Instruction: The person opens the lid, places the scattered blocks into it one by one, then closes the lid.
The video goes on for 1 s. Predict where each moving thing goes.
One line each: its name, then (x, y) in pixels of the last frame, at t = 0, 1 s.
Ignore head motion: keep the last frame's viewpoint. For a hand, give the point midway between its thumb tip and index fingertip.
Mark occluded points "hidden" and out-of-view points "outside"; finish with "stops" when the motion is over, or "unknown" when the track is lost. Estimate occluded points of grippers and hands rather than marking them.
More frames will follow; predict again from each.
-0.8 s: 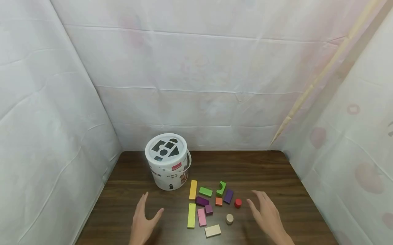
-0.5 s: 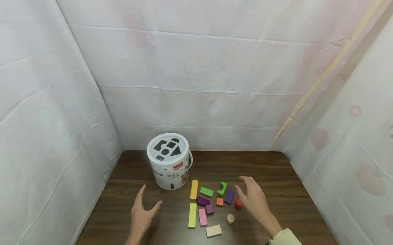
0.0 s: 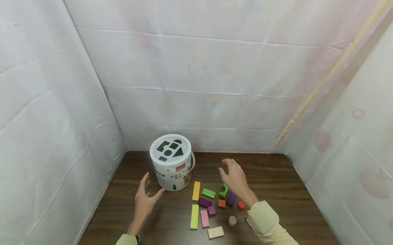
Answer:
left hand: (153, 182) (159, 165)
right hand: (219, 167) (196, 162)

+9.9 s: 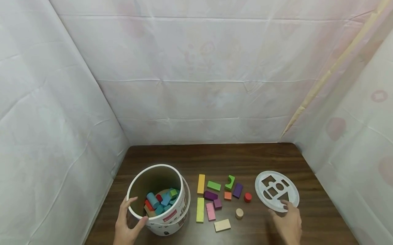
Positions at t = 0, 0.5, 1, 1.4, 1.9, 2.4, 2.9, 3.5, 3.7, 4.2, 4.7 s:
natural wood rectangular block: (222, 225) (222, 225) (222, 225) (220, 225) (219, 226) (220, 226) (216, 218) (196, 202) (189, 197) (170, 191) hidden
right hand: (277, 208) (247, 221) (225, 227) (216, 230) (217, 234) (218, 233) (212, 224) (194, 209) (185, 204) (166, 199) (160, 200)

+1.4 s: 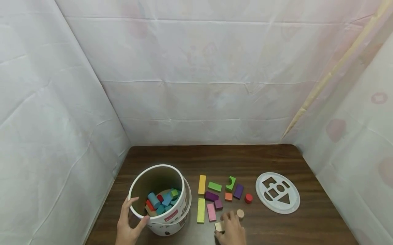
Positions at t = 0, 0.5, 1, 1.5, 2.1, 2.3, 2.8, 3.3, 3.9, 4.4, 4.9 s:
natural wood rectangular block: (220, 226) (219, 227) (220, 227) (217, 218) (197, 202) (190, 197) (171, 191) hidden hidden (176, 200) (176, 200)
right hand: (217, 230) (218, 234) (219, 234) (213, 224) (195, 209) (187, 204) (168, 199) (161, 200) (165, 199) (181, 199) (191, 204)

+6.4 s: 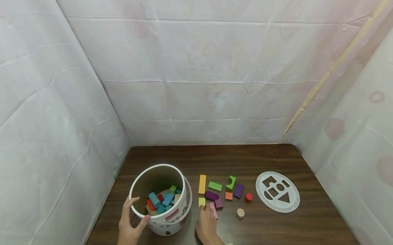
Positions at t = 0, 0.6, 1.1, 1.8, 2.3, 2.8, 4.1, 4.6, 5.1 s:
long yellow-green block: (201, 206) (201, 205) (201, 192) (190, 183) (174, 186) (168, 193) hidden hidden hidden
right hand: (199, 218) (203, 213) (202, 200) (190, 195) (175, 196) (169, 199) (168, 195) (179, 194) (191, 198)

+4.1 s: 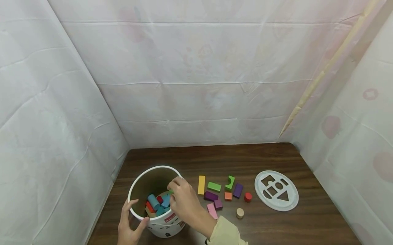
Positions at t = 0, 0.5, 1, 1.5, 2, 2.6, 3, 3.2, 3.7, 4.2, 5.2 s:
pink rectangular block: (212, 211) (212, 211) (212, 211) (212, 211) (212, 211) (212, 211) (212, 211) (212, 211) (212, 211) (213, 209) (205, 192)
right hand: (167, 196) (178, 195) (190, 199) (197, 204) (204, 210) (210, 217) (211, 219) (211, 220) (212, 220) (212, 217) (207, 202)

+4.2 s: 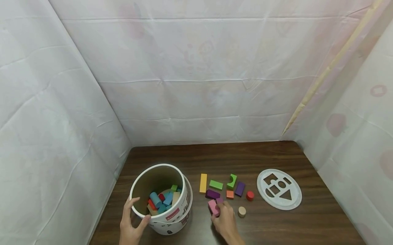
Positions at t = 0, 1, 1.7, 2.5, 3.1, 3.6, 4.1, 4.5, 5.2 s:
pink rectangular block: (214, 208) (205, 191) (193, 185) (175, 188) (179, 193) hidden hidden hidden hidden
right hand: (214, 216) (208, 200) (196, 196) (177, 194) (174, 197) (173, 197) (177, 198) (184, 194) (200, 196)

